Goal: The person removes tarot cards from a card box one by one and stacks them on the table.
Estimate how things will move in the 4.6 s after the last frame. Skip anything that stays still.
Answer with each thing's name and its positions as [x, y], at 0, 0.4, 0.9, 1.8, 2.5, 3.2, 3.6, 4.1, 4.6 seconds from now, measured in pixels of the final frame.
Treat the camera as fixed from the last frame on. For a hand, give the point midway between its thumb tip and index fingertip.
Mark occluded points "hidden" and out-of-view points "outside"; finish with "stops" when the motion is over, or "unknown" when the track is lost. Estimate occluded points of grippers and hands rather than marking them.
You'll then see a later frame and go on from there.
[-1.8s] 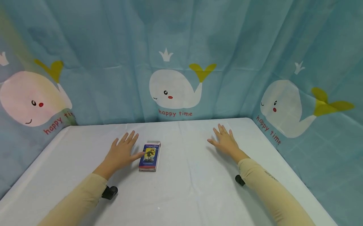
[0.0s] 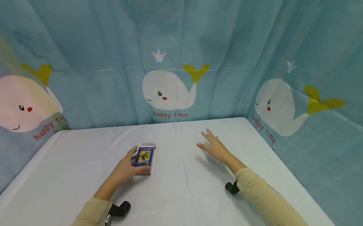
purple tarot card box: [145, 158] [145, 159] [146, 158] [148, 157] [150, 155] [154, 152] [156, 151] stops
left hand: [139, 158] [139, 159] [141, 161] [142, 161] [145, 157] [150, 153] [152, 152] stops
right hand: [196, 138] [193, 135] [188, 139] [176, 139] [172, 137] [168, 144] [169, 145] [167, 148] [168, 150]

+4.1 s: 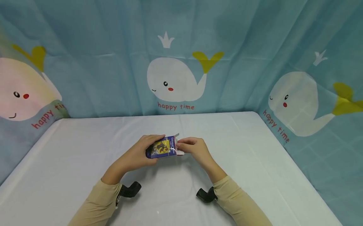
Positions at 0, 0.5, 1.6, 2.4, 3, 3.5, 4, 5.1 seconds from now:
blue and white tarot card: hidden hidden [181, 151] [184, 151] [186, 150] [187, 152] [189, 144] [197, 138]
right hand: [173, 145] [174, 146] [182, 143] [188, 144] [192, 144] [196, 147] [202, 145] [204, 144]

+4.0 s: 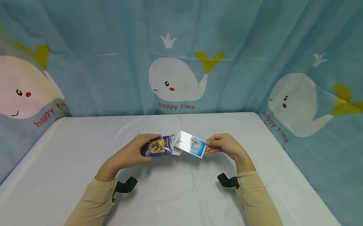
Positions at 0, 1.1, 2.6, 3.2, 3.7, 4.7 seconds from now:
blue and white tarot card: [190, 144] [198, 138] [197, 141] [197, 141] [197, 142] [195, 137]

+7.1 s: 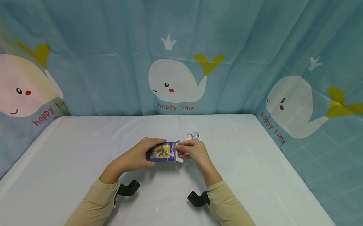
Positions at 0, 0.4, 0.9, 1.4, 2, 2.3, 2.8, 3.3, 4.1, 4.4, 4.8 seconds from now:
red, blue and yellow tarot card: hidden hidden [178, 152] [180, 152] [183, 152] [184, 152] [185, 153] stops
right hand: [174, 147] [173, 148] [175, 148] [182, 145] [188, 145] [189, 146] [191, 146] [193, 147] [195, 149] [197, 150] [196, 152]

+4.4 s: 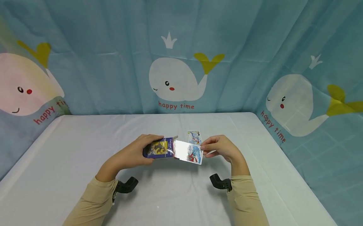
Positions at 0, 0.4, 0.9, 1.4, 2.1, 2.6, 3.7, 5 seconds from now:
red, blue and yellow tarot card: [188, 152] [189, 151] [188, 150] [196, 141] [196, 137] [195, 139] stops

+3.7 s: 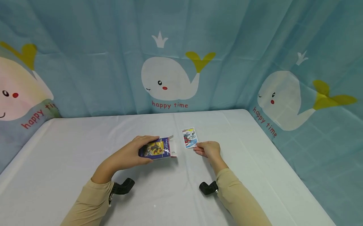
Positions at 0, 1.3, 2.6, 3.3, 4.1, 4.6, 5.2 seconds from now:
right hand: [193, 145] [194, 146] [193, 146] [191, 144] [178, 140] [175, 143] [173, 145]

